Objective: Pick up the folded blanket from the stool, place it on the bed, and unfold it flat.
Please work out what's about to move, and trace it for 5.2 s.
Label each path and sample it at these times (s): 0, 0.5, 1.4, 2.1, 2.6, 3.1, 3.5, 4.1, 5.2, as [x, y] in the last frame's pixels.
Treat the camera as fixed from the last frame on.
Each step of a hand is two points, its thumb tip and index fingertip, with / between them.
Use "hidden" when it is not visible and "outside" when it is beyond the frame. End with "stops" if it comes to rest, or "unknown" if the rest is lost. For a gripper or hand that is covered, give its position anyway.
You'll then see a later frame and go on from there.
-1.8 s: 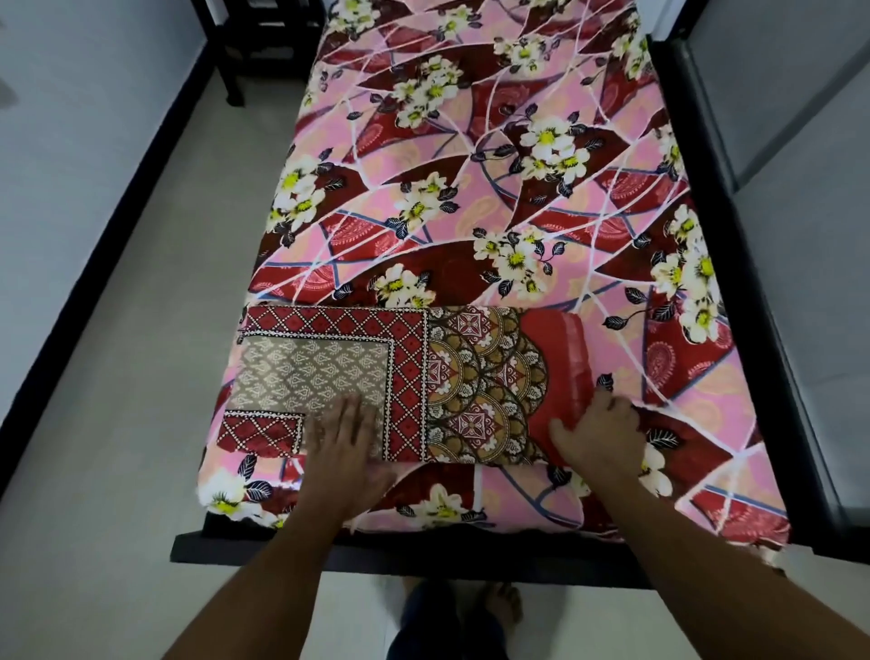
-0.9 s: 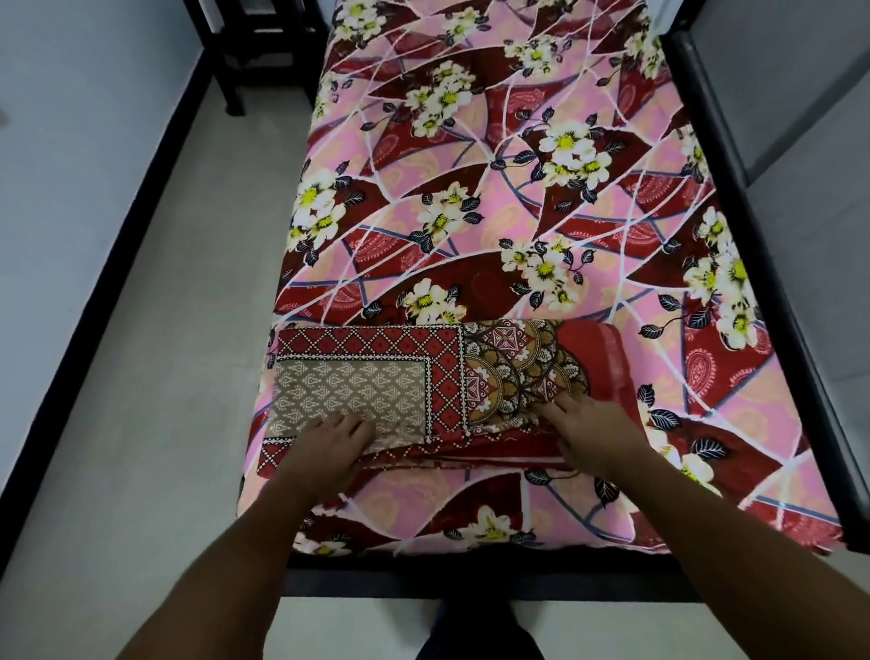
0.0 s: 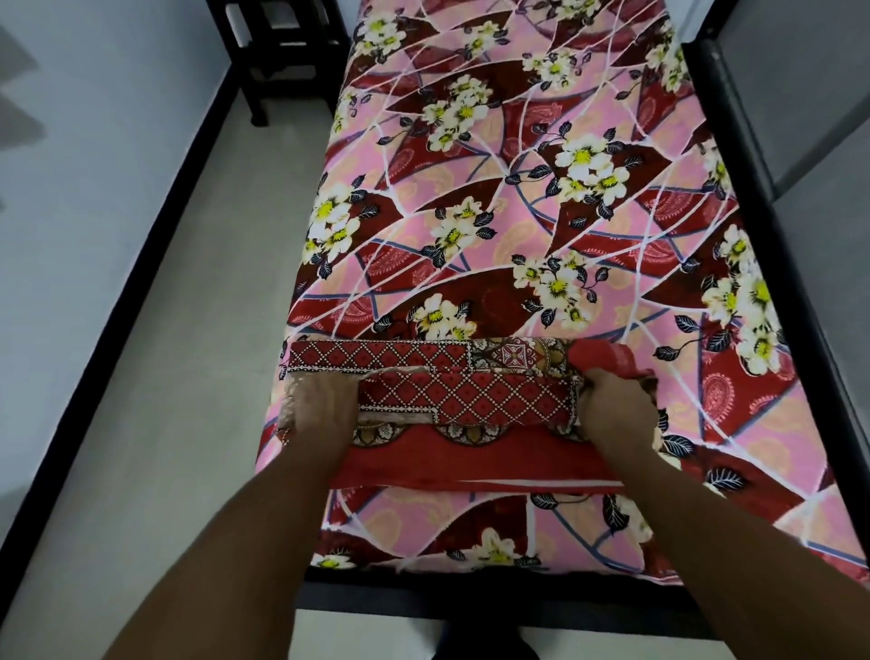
red patterned blanket: [466, 414] [474, 334] [456, 354] [455, 359] [455, 360] [447, 353] [451, 337] [459, 337] [455, 352]
left hand: [338, 400]/[339, 406] [327, 205]/[312, 181] [507, 409]/[508, 381] [578, 424]/[553, 373] [599, 385]/[581, 387] [583, 353]/[573, 366] [606, 333]/[570, 331] [521, 316]/[504, 317] [450, 346]/[396, 322]
right hand: [588, 390]/[582, 385] [613, 211]/[620, 182] [602, 413]/[632, 415] [602, 386]/[607, 385] [613, 409]/[615, 397] [596, 421]/[599, 417] [583, 434]/[581, 422] [561, 421]/[562, 383] [570, 364]/[587, 360]

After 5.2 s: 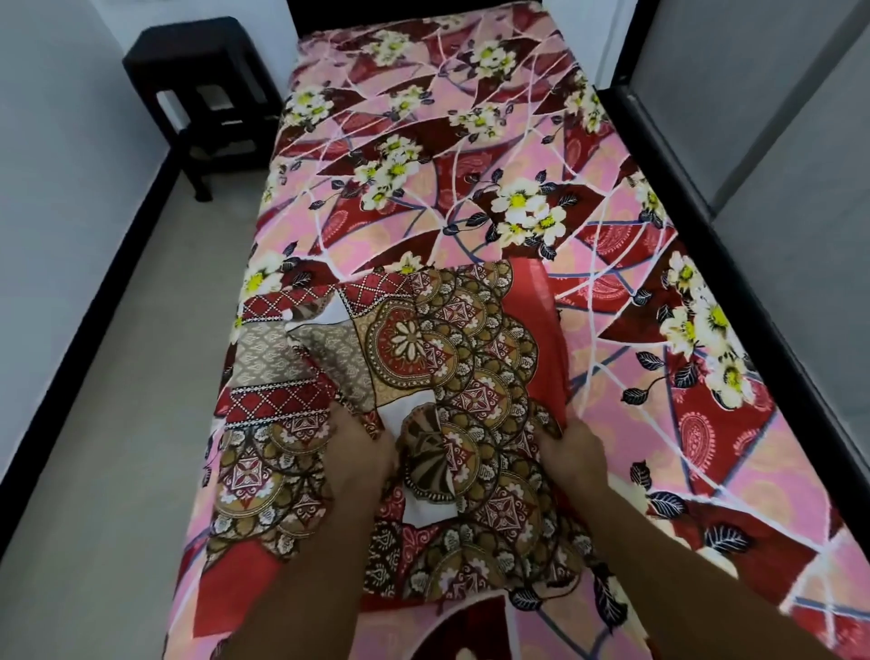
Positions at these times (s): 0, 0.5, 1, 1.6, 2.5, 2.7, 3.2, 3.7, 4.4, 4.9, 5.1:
red patterned blanket: [401, 429] [516, 417] [521, 432] [476, 380] [338, 367] [329, 422] [324, 438] [316, 434] [407, 417] [477, 428] [519, 421]
left hand: [393, 424]/[329, 403] [226, 320]/[217, 324] [411, 450]/[400, 418] [300, 446]/[246, 439] [125, 477]/[118, 489] [81, 503]/[91, 526] [110, 530]/[115, 567] [80, 565]/[72, 601] [307, 416]/[297, 396] [596, 426]/[581, 395] [687, 423]/[665, 392]

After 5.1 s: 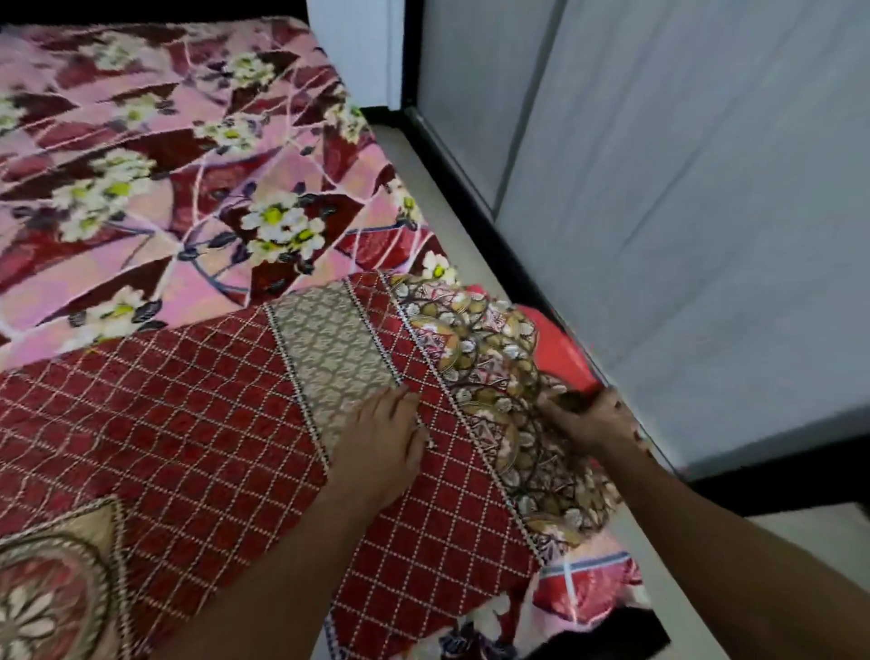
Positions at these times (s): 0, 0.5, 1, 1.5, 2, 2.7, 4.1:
red patterned blanket: [258, 469] [309, 393] [450, 428] [453, 429] [273, 450] [194, 480] [356, 407]
left hand: [424, 425]/[414, 395] [479, 272]/[469, 268] [481, 244]/[466, 246] [516, 270]/[496, 255] [460, 397]/[445, 351] [423, 633]/[422, 521] [457, 356]/[448, 359]
right hand: [534, 398]/[598, 394] [552, 415]/[541, 403] [581, 439]/[567, 434] [598, 443]/[589, 439] [588, 459]/[609, 473] [586, 482]/[590, 504] [530, 478]/[524, 460]

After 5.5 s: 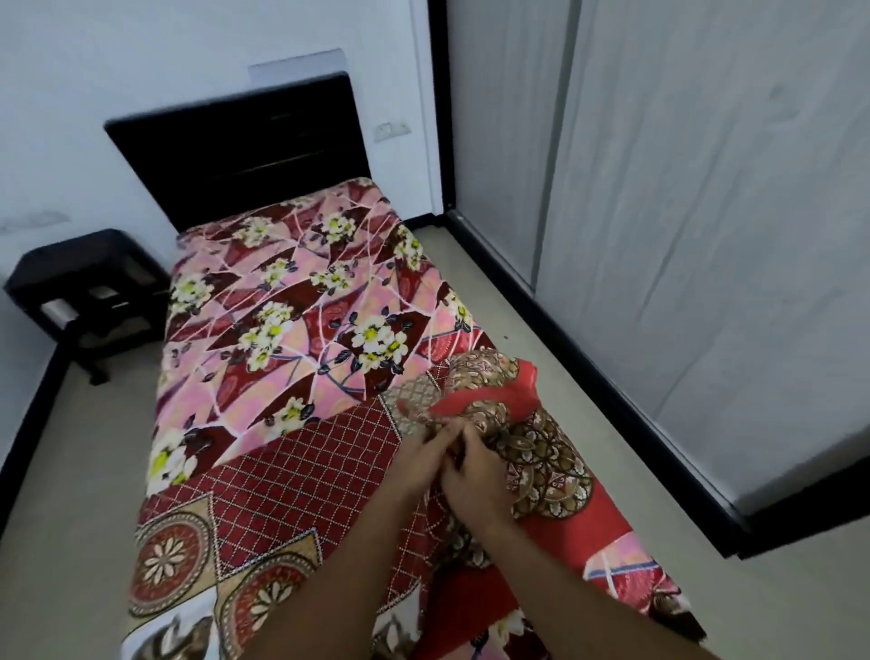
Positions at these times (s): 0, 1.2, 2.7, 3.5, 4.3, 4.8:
red patterned blanket: [347, 504] [314, 548] [186, 500] [236, 532] [147, 579] [130, 434]
left hand: [461, 421]/[465, 439] [233, 589]/[244, 585] outside outside outside outside
right hand: [441, 448]/[438, 429] [460, 391]/[445, 371] outside [461, 240]/[459, 262] [273, 364]/[280, 375] outside

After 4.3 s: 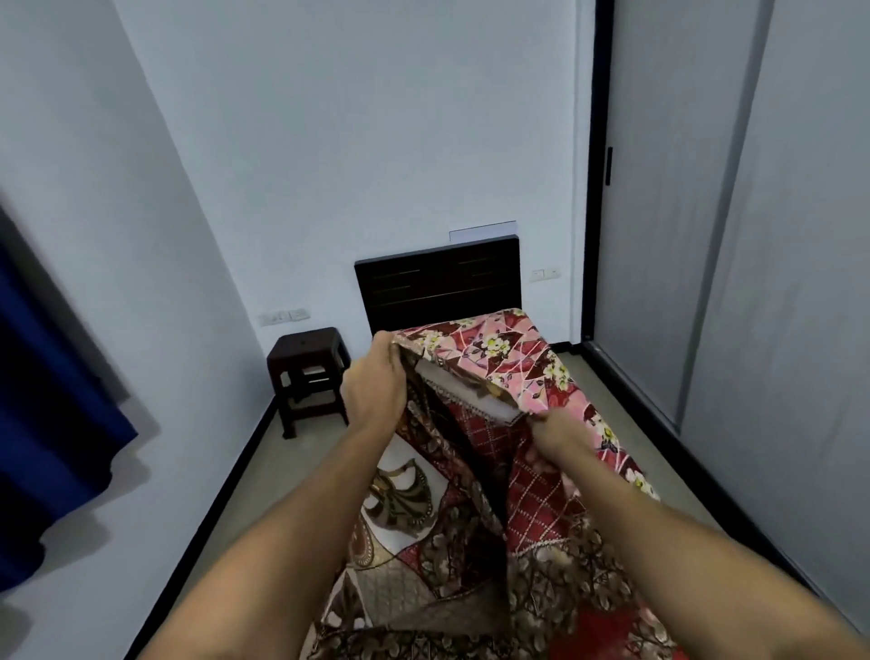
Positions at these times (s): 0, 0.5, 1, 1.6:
red patterned blanket: [476, 524] [496, 442] [506, 423] [486, 285]
left hand: [387, 340]/[388, 351] [361, 300]/[350, 295] [379, 296]/[392, 280] [295, 45]/[271, 7]
right hand: [532, 428]/[531, 436] [553, 240]/[526, 241] [570, 251]/[550, 245] outside

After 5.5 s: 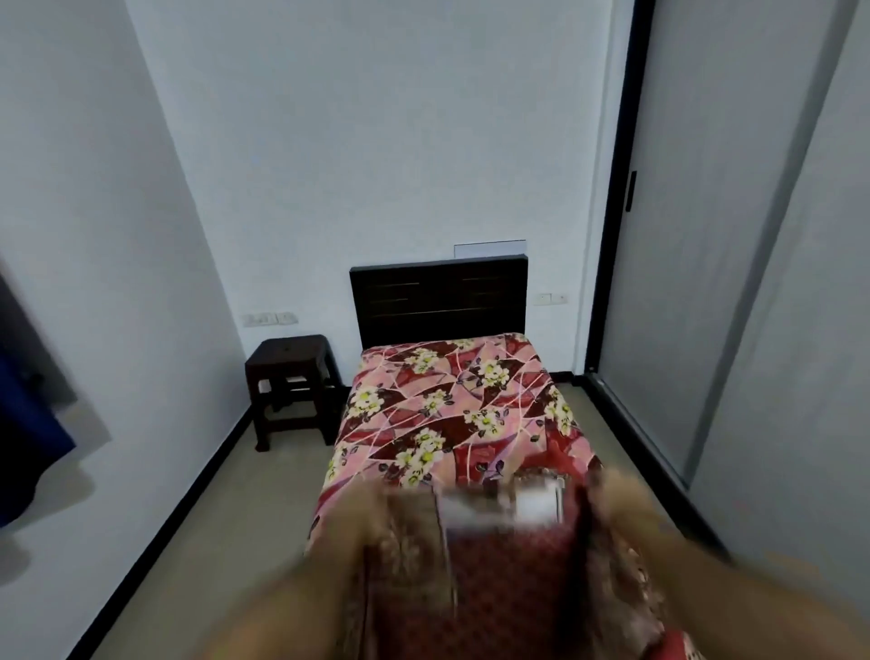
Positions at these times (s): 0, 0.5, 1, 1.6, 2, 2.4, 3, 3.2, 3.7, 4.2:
red patterned blanket: hidden [466, 279] [468, 469] [472, 574] [486, 601] [498, 604] [516, 619] [518, 618] [514, 619] [543, 629]

